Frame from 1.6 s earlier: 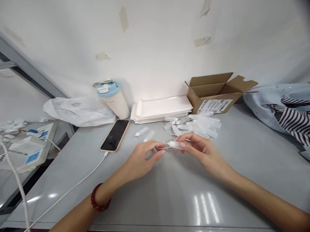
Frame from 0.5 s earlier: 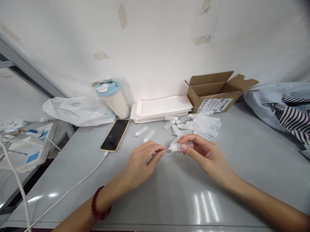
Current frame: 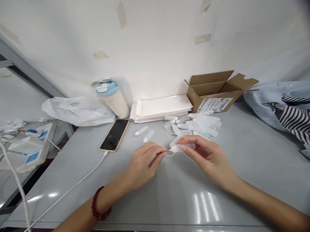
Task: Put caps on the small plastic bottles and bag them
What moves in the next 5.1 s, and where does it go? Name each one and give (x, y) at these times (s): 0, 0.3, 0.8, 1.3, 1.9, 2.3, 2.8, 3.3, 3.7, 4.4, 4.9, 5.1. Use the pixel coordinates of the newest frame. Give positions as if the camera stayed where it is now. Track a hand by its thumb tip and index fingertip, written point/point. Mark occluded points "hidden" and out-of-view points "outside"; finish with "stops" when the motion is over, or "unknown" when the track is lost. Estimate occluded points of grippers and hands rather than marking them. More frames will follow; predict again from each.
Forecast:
small translucent plastic dropper bottle: (180, 148) (179, 152) (179, 154) (179, 152) (177, 153) (154, 138) (150, 135) stops
small translucent plastic dropper bottle: (175, 140) (175, 140) (175, 140) (175, 140) (175, 140) (173, 144) (175, 148) (175, 148) (174, 152) stops
left hand: (163, 153)/(169, 154) (163, 157)/(167, 157) (165, 160)/(170, 162) (164, 158)/(169, 160) (163, 159)/(166, 163) (145, 146)/(143, 153) (150, 144)/(150, 151) (157, 148)/(159, 154) (161, 150)/(162, 157) stops
right hand: (182, 147)/(179, 145) (181, 152)/(177, 150) (177, 152)/(174, 153) (181, 149)/(178, 149) (177, 152)/(174, 150) (183, 146)/(170, 143) (179, 152)/(171, 146) (181, 149)/(174, 145) (180, 154)/(173, 151) stops

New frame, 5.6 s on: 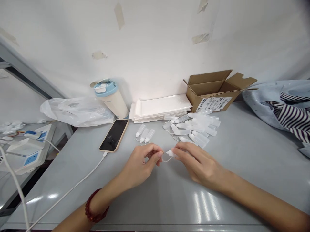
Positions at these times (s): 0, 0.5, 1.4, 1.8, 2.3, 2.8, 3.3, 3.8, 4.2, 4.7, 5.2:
small translucent plastic dropper bottle: (173, 153) (173, 156) (177, 150) (176, 155) (158, 141) (153, 137) stops
small translucent plastic dropper bottle: (186, 140) (186, 140) (186, 140) (186, 140) hidden hidden hidden (178, 138) (177, 145) (186, 138) (184, 142)
small translucent plastic dropper bottle: (175, 130) (175, 130) (175, 130) (175, 130) (175, 130) (175, 130) (177, 131) (170, 130) (167, 140) (171, 151) (171, 151)
left hand: (162, 153)/(163, 160) (163, 156)/(165, 163) (162, 154)/(165, 158) (162, 159)/(165, 165) (149, 148)/(148, 156) (147, 146)/(143, 157) (148, 146)/(144, 157) (158, 146)/(158, 142) (165, 157)/(169, 151) (166, 159)/(165, 166) (168, 156)/(169, 157)
right hand: (185, 157)/(173, 153) (188, 158)/(171, 156) (180, 154)/(174, 147) (180, 157)/(172, 153) (176, 144)/(173, 133) (180, 138)/(179, 136) (178, 140)/(174, 137) (186, 144)/(180, 146) (187, 144)/(181, 146) (194, 132)/(189, 134) (192, 135)/(187, 138)

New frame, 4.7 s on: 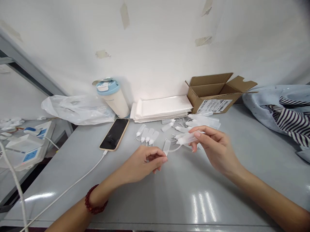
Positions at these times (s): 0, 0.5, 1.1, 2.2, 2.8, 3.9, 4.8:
small translucent plastic dropper bottle: (187, 139) (185, 142) (180, 148) (181, 149) (180, 149) (178, 152) (177, 150)
left hand: (167, 158)/(166, 166) (168, 156)/(169, 157) (168, 160)/(167, 171) (168, 159)/(169, 168) (168, 160)/(167, 169) (166, 161)/(163, 173) (162, 158)/(166, 162)
right hand: (195, 133)/(190, 134) (193, 135)/(188, 138) (187, 140)/(182, 144) (185, 140)/(181, 145) (185, 140)/(181, 146) (181, 149)/(179, 155) (182, 148)/(178, 150)

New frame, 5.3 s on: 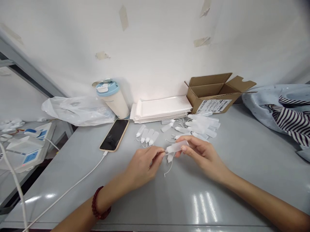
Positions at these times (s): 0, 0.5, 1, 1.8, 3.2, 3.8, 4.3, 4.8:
small translucent plastic dropper bottle: (177, 147) (175, 147) (158, 141) stops
small translucent plastic dropper bottle: (171, 156) (171, 156) (172, 155) (173, 145) (174, 146) (174, 150) (174, 154) (175, 151)
left hand: (162, 154)/(164, 157) (161, 154)/(163, 157) (150, 150)/(148, 157) (163, 154)/(162, 160) (159, 150)/(163, 161) (162, 156)/(162, 166) (162, 161)/(163, 171) (162, 156)/(168, 159)
right hand: (181, 146)/(176, 144) (179, 147)/(174, 142) (181, 151)/(167, 149) (184, 148)/(172, 141) (186, 150)/(175, 142) (191, 152)/(174, 145) (192, 156)/(174, 151) (193, 152)/(174, 148)

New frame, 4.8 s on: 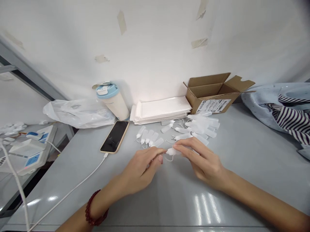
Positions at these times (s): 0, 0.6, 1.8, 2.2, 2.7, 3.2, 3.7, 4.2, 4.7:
small translucent plastic dropper bottle: (174, 151) (174, 157) (175, 152) (174, 158) (167, 148) (164, 147) stops
small translucent plastic dropper bottle: hidden (187, 143) (187, 143) (187, 143) (185, 142) (184, 142) (184, 138) (180, 145) (177, 152)
left hand: (161, 157)/(167, 160) (165, 159)/(163, 174) (163, 154)/(165, 162) (165, 159)/(164, 173) (159, 155)/(156, 165) (149, 147)/(139, 159) (149, 145)/(140, 156) (160, 156)/(164, 148) (162, 156)/(164, 162)
right hand: (192, 153)/(173, 149) (186, 159)/(172, 153) (185, 155)/(175, 149) (186, 160)/(173, 157) (182, 147)/(175, 143) (183, 142)/(178, 138) (185, 139)/(177, 135) (185, 146)/(175, 143) (182, 152)/(173, 149)

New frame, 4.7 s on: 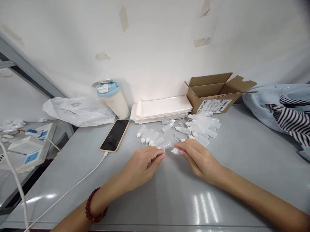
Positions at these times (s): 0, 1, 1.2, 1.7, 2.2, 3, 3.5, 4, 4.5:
small translucent plastic dropper bottle: (178, 151) (179, 155) (178, 157) (179, 155) (178, 158) (178, 157) (178, 154) (178, 155) (179, 159)
left hand: (163, 155)/(164, 162) (164, 156)/(164, 166) (165, 157)/(165, 165) (165, 157)/(166, 165) (164, 161)/(166, 168) (165, 161)/(167, 162) (162, 156)/(164, 158) (162, 157)/(165, 158) (163, 162)/(168, 164)
right hand: (183, 151)/(174, 149) (183, 156)/(174, 152) (181, 158)/(173, 155) (184, 155)/(175, 152) (182, 160)/(174, 157) (180, 156)/(172, 151) (182, 155)/(176, 152) (182, 154)/(176, 155) (182, 159)/(176, 159)

